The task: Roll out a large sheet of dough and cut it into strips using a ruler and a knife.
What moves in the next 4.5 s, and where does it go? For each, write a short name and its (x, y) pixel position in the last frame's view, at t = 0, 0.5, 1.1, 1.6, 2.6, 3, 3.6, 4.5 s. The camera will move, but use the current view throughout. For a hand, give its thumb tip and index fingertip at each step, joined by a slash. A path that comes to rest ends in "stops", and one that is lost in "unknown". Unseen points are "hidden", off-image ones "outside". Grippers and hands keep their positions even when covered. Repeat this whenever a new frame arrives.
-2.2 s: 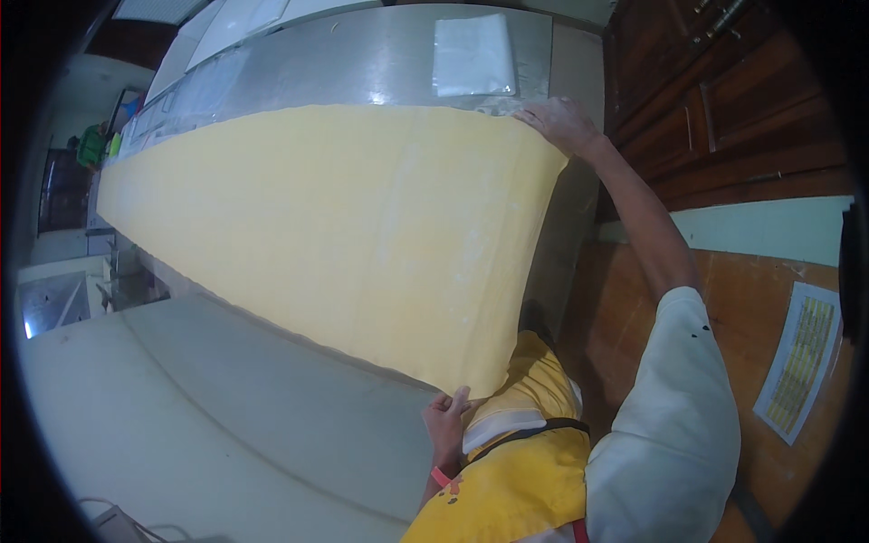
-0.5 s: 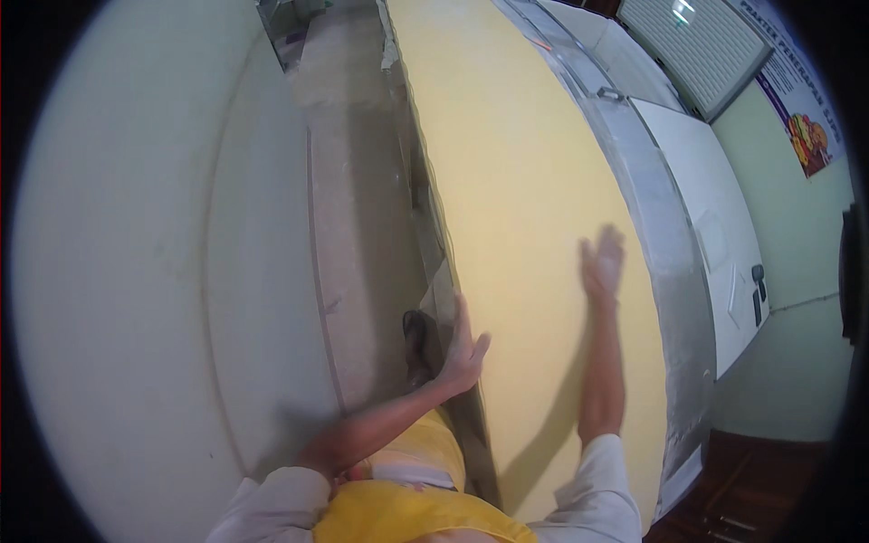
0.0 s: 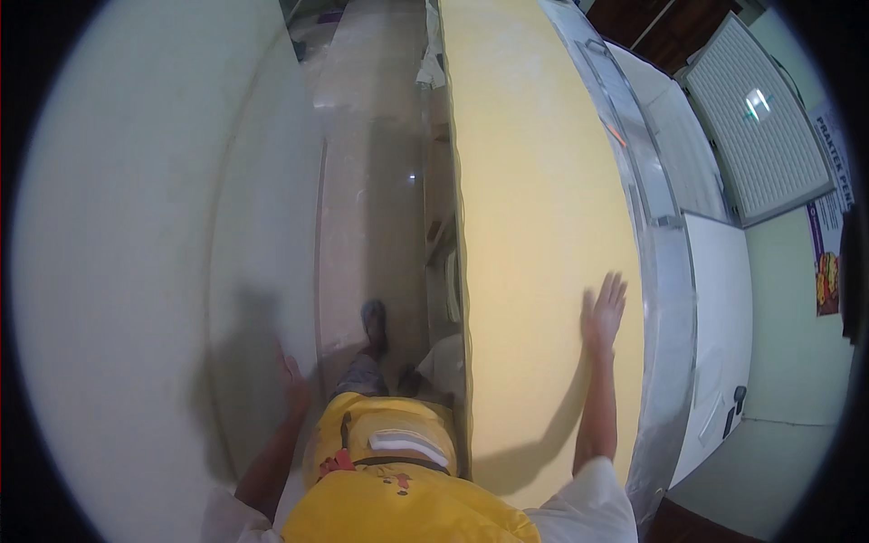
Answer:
left hand: (291, 348)/(280, 332) (322, 172)/(317, 160) (460, 53)/(440, 43) (454, 14)/(439, 7) outside unknown
right hand: (577, 291)/(606, 273) (576, 172)/(599, 163) (507, 63)/(524, 53) (485, 13)/(498, 5) outside outside outside outside

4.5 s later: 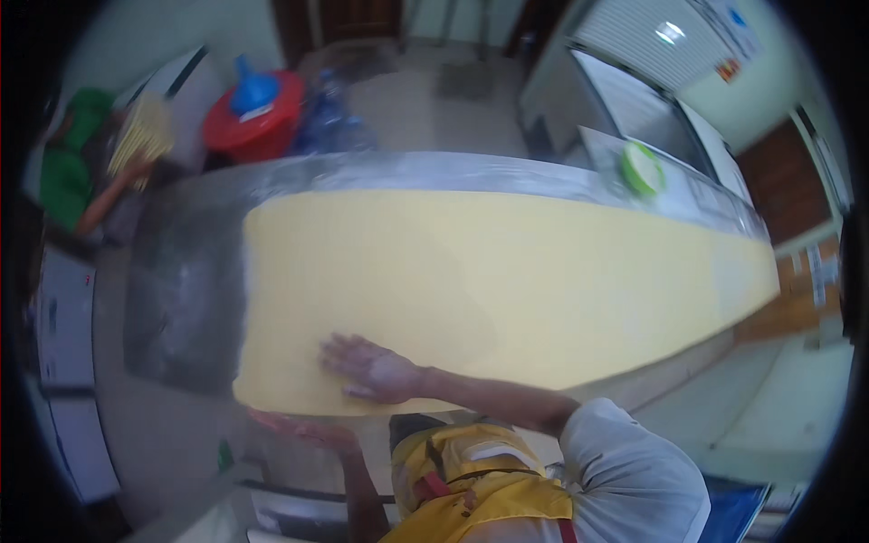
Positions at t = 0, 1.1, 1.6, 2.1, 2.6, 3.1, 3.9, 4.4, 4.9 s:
orange-handled knife: (726, 223) (726, 223) (726, 223) (714, 218) (747, 260) (763, 294) (748, 248) (734, 222) (734, 222)
left hand: (311, 407)/(278, 399) (647, 395)/(641, 394) (731, 304)/(725, 304) (714, 219)/(710, 213) (745, 257)/(745, 255) (752, 258)/(752, 252) (725, 243)/(723, 231) unknown
right hand: (335, 394)/(311, 365) (656, 417)/(647, 417) (685, 412)/(681, 415) (741, 336)/(740, 335) (761, 304)/(759, 304) (766, 297)/(763, 296) (750, 249)/(748, 251) (733, 244)/(733, 232) (727, 236)/(725, 232)

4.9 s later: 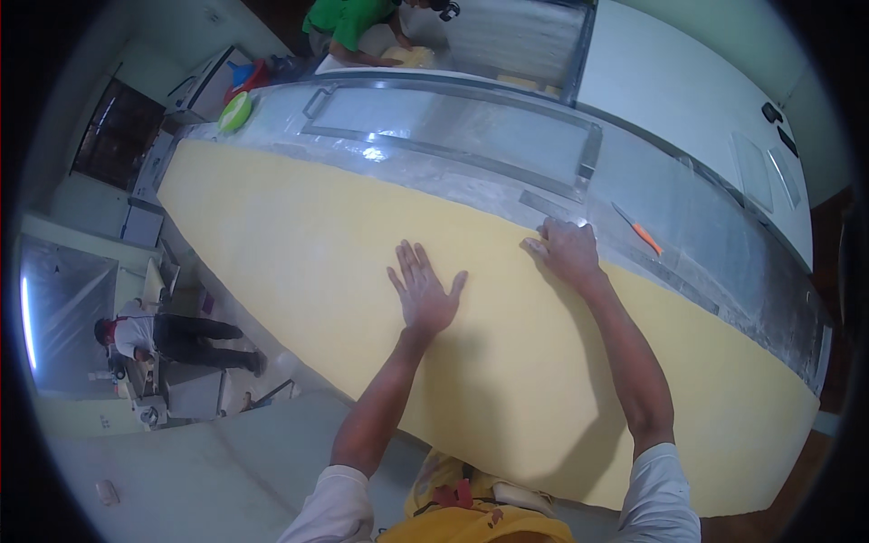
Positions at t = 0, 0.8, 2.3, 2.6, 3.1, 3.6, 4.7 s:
left hand: (463, 270)/(417, 241) (390, 226)/(356, 200) (388, 245)/(367, 209) (442, 292)/(429, 241) (539, 362)/(542, 302) (590, 375)/(600, 320) (648, 317)/(649, 289)
right hand: (529, 237)/(547, 229) (416, 187)/(431, 183) (388, 189)/(407, 185) (428, 196)/(442, 195) (515, 229)/(530, 231) (592, 257)/(604, 256) (701, 300)/(710, 293)

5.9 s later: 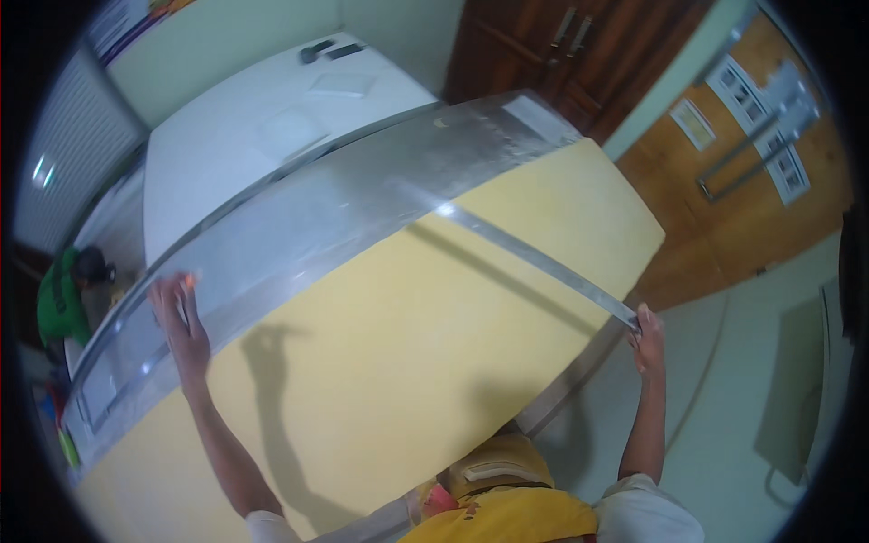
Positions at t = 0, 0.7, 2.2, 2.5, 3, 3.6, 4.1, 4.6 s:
orange-handled knife: (189, 281) (625, 185) (661, 260) (660, 257) (656, 254) (651, 242) (651, 240) (654, 235)
long steel ruler: (523, 251) (647, 193) (603, 213) (599, 213) (599, 217) (614, 211) stops
left hand: (190, 286)/(188, 275) (611, 174)/(604, 161) (574, 146)/(561, 137) (570, 148)/(559, 142) (583, 172)/(564, 136) (647, 264)/(648, 230) (641, 252)/(643, 227) (638, 253)/(642, 227)
right hand: (639, 302)/(635, 321) (684, 252)/(677, 260) (657, 260)/(659, 266) (653, 258)/(657, 265) (653, 255)/(646, 256) (642, 245)/(645, 251) (643, 244)/(647, 248) (646, 238)/(649, 243)

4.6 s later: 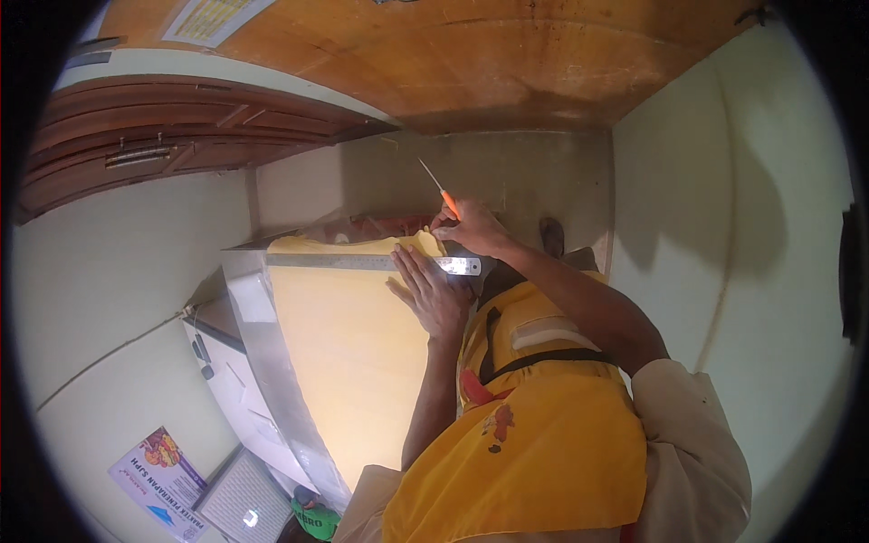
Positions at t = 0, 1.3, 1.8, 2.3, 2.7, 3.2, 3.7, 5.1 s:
orange-handled knife: (445, 197) (476, 234) (490, 233) (482, 233) (481, 235) (288, 236) hidden hidden
long steel ruler: (371, 262) (371, 258) (367, 260) (368, 259) (369, 263) (351, 256) (338, 259) (365, 255)
left hand: (448, 270)/(409, 245) (360, 269)/(311, 257) (315, 256)/(267, 256) (313, 256)/(269, 253) (332, 263)/(276, 256) (350, 258)/(287, 247) (348, 259)/(286, 251) (384, 248)/(322, 233)
right hand: (437, 228)/(452, 219) (465, 257)/(482, 254) (476, 255)/(490, 252) (470, 256)/(487, 254) (468, 259)/(484, 249) (298, 250)/(292, 238) (277, 250)/(274, 244) (417, 257)/(396, 246)

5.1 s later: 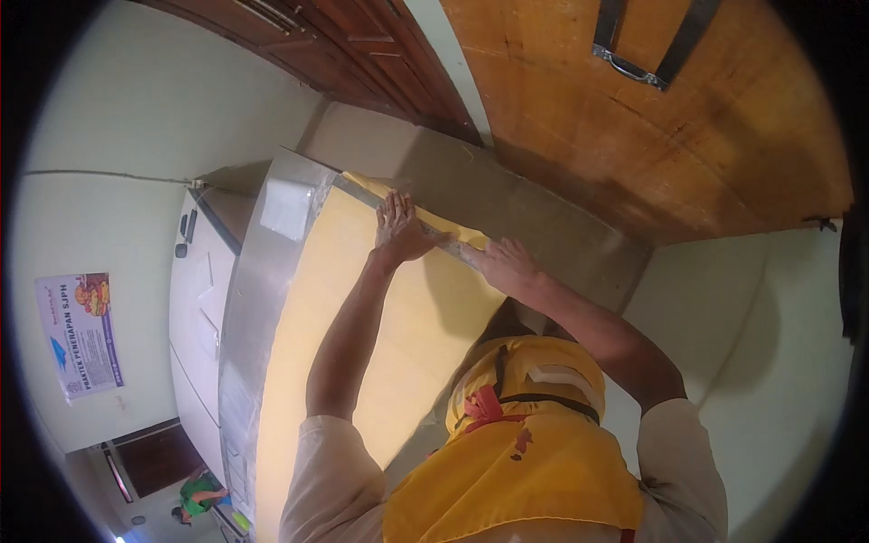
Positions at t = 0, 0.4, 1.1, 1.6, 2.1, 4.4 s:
narrow strip of yellow dough: (437, 221) (437, 221) (437, 221) (444, 222) (341, 90) outside
left hand: (455, 237)/(402, 192) (449, 238)/(399, 194) (451, 238)/(404, 193) (401, 216)/(385, 182) (389, 194)/(377, 176) outside
right hand: (484, 261)/(469, 242) (529, 292)/(506, 271) (507, 236)/(511, 229) (500, 250)/(510, 224) (311, 66)/(321, 67) (256, 379)/(249, 366)

